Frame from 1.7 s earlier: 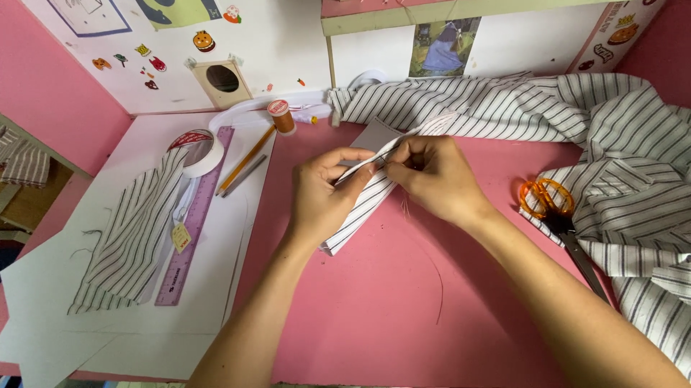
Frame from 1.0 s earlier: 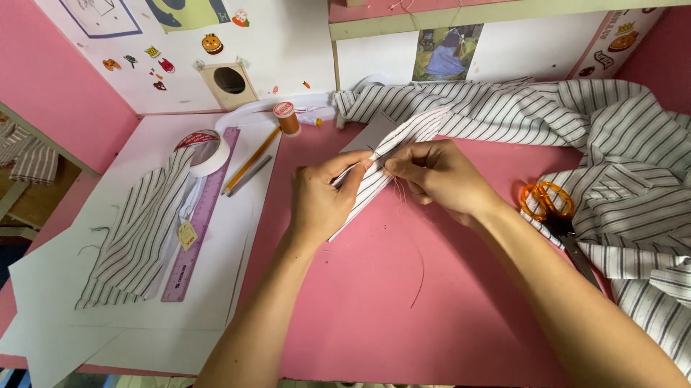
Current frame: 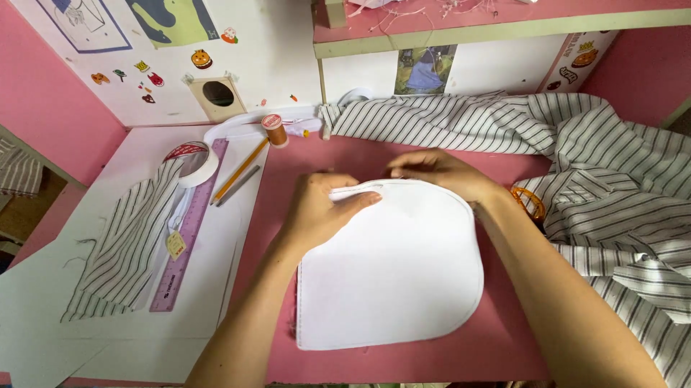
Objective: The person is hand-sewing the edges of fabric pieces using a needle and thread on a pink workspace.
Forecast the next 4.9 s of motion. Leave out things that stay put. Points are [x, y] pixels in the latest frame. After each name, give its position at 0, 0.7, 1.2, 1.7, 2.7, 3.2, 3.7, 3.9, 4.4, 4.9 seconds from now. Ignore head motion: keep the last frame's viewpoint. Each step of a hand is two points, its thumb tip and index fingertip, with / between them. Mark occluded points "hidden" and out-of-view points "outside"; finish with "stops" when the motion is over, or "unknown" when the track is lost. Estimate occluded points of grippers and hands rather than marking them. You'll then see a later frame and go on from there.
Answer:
rounded striped fabric piece with white backing: [387, 266] [391, 251] [356, 201] [368, 199] [385, 232] [386, 240] [385, 239] [395, 238] stops
sewing needle with orange thread: [378, 174] [370, 174] [515, 108] [449, 138] [399, 148] [345, 219] [367, 176] [358, 174] stops
left hand: [376, 196]/[365, 200] [357, 187]/[357, 191] [308, 164]/[306, 165] [326, 154]/[333, 155] [338, 181]/[339, 178] [351, 175]/[347, 175] [351, 180]/[349, 178] [356, 180]/[350, 170] stops
right hand: [397, 172]/[386, 175] [373, 172]/[377, 174] [514, 109]/[510, 110] [436, 124]/[429, 130] [409, 155]/[402, 157] [351, 218]/[348, 222] [375, 182]/[373, 186] [365, 180]/[362, 182] stops

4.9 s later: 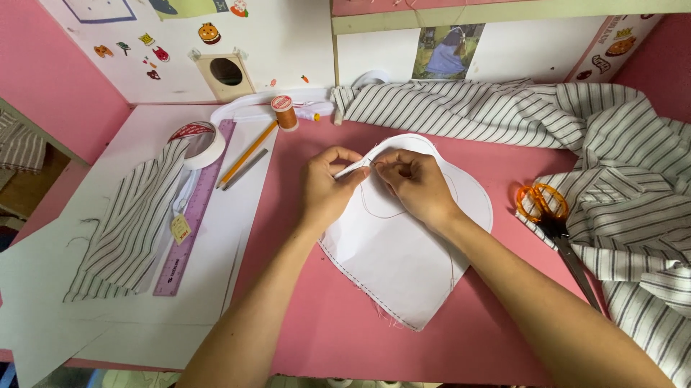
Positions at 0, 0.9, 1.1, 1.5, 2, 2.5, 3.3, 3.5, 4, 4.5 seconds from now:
rounded striped fabric piece with white backing: [404, 233] [406, 235] [407, 234] [407, 237] [412, 254] [399, 266] [369, 281] [372, 287] [377, 290] [365, 274]
sewing needle with orange thread: [370, 162] [379, 163] [381, 160] [429, 133] [434, 141] [438, 147] [509, 124] [389, 160] [378, 165] [492, 109]
left hand: [366, 170]/[360, 160] [368, 172]/[369, 162] [366, 171]/[368, 163] [366, 176]/[375, 169] [374, 185]/[384, 179] [378, 194]/[384, 183] [365, 211]/[366, 197] [371, 217]/[376, 197] [380, 219]/[383, 202] [356, 202]/[354, 190]
right hand: [380, 168]/[373, 170] [386, 169]/[383, 156] [383, 169]/[383, 160] [418, 132]/[428, 135] [388, 165]/[392, 175] [424, 137]/[412, 149] [508, 124]/[495, 126] [411, 165]/[391, 148] [395, 173]/[382, 183] [502, 114]/[497, 110]

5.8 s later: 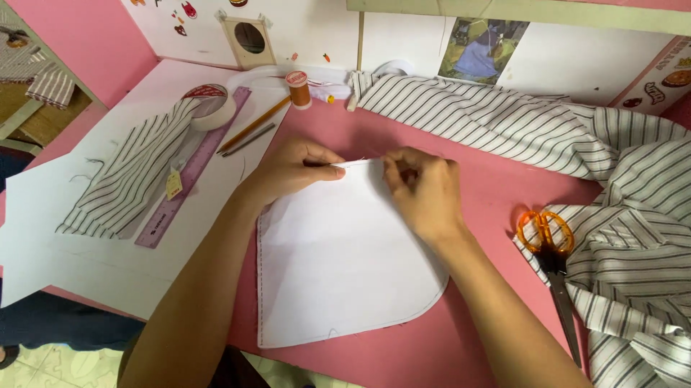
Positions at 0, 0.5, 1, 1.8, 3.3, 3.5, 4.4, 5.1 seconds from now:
rounded striped fabric piece with white backing: [348, 253] [346, 254] [349, 256] [372, 254] [365, 168] [371, 167] [367, 172] [374, 170]
sewing needle with orange thread: [382, 160] [366, 174] [365, 178] [375, 168] [431, 119] [402, 147] [393, 148] [391, 152]
left hand: [345, 181]/[347, 165] [348, 178]/[352, 163] [349, 181]/[353, 166] [364, 172]/[370, 159] [359, 160]/[374, 145] [364, 159]/[377, 137] [362, 162]/[379, 129] [360, 155]/[379, 140]
right hand: [391, 163]/[382, 162] [379, 185]/[373, 187] [375, 187]/[370, 185] [386, 174]/[377, 179] [433, 135]/[424, 145] [407, 153]/[399, 162] [395, 159]/[392, 171] [394, 160]/[392, 172]

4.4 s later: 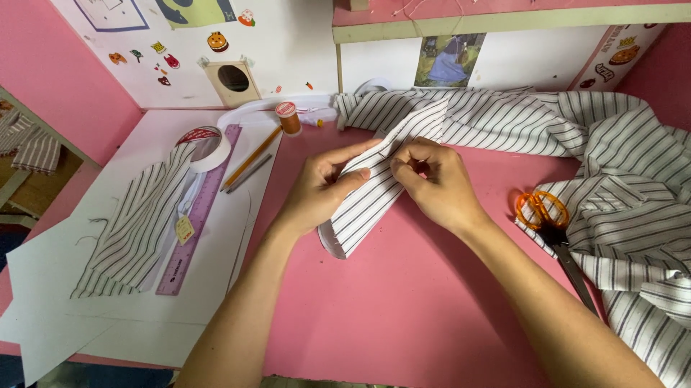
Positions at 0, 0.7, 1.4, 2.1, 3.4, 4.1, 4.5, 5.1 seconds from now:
rounded striped fabric piece with white backing: [373, 183] [379, 180] [385, 182] [375, 182] [364, 198] [362, 258] stops
sewing needle with orange thread: [392, 157] [390, 161] [392, 164] [387, 159] [397, 170] [396, 179] [374, 187] [374, 188]
left hand: [367, 175]/[376, 142] [364, 169]/[378, 152] [372, 180]/[390, 170] [366, 162]/[374, 145] [378, 177]/[376, 176] [393, 191]/[349, 182] [376, 190]/[361, 195] [366, 203]/[365, 197]
right hand: [396, 167]/[396, 179] [395, 168]/[395, 179] [398, 157]/[390, 166] [394, 165]/[391, 175] [400, 170]/[399, 175] [402, 177]/[398, 176] [379, 186]/[375, 187] [379, 186]/[381, 184]

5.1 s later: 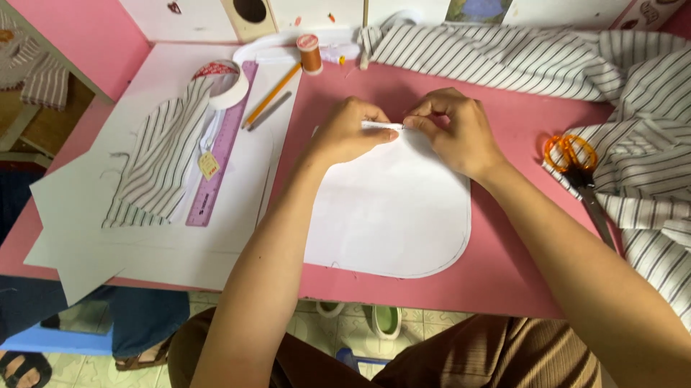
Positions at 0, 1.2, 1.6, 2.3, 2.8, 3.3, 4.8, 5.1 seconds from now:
rounded striped fabric piece with white backing: [385, 197] [352, 175] [319, 157] [309, 155] [380, 178] [397, 203] [399, 195] [403, 197]
sewing needle with orange thread: [403, 125] hidden hidden hidden [505, 42] [376, 135] [395, 121] [396, 119]
left hand: [392, 142]/[391, 137] [353, 103]/[329, 123] [306, 90]/[298, 88] [277, 89]/[278, 96] [363, 97]/[373, 98] [383, 117]/[395, 111] [383, 124]/[389, 100] [383, 121]/[392, 106]
right hand: [408, 123]/[410, 121] [586, 62]/[574, 50] [643, 74]/[629, 57] outside [489, 50]/[489, 45] [379, 135]/[369, 133] [399, 125]/[395, 132] [406, 126]/[404, 134]

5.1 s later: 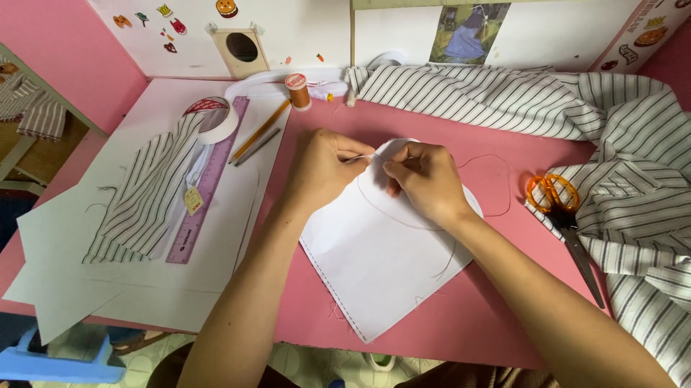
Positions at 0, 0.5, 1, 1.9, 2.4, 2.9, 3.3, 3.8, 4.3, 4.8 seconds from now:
rounded striped fabric piece with white backing: [385, 237] [397, 236] [401, 239] [398, 259] [362, 261] [373, 274] [375, 286] [372, 280] [369, 264] [369, 251]
sewing needle with orange thread: [379, 160] [384, 157] [380, 162] [480, 113] [452, 119] [426, 125] [380, 161] [597, 100] [516, 103] [372, 172]
left hand: [365, 162]/[374, 147] [374, 161]/[380, 150] [375, 163]/[387, 154] [388, 178]/[397, 175] [356, 188]/[358, 175] [378, 200]/[385, 183] [390, 207]/[393, 192] [375, 198]/[373, 197] [362, 182]/[375, 169] [361, 169]/[370, 159]
right hand: [388, 167]/[386, 174] [389, 159]/[381, 168] [389, 164]/[381, 172] [481, 98]/[469, 105] [623, 94]/[613, 85] [431, 129]/[414, 128] [391, 168]/[378, 179] [612, 96]/[598, 100] [502, 106]/[503, 101] [386, 177]/[386, 178]

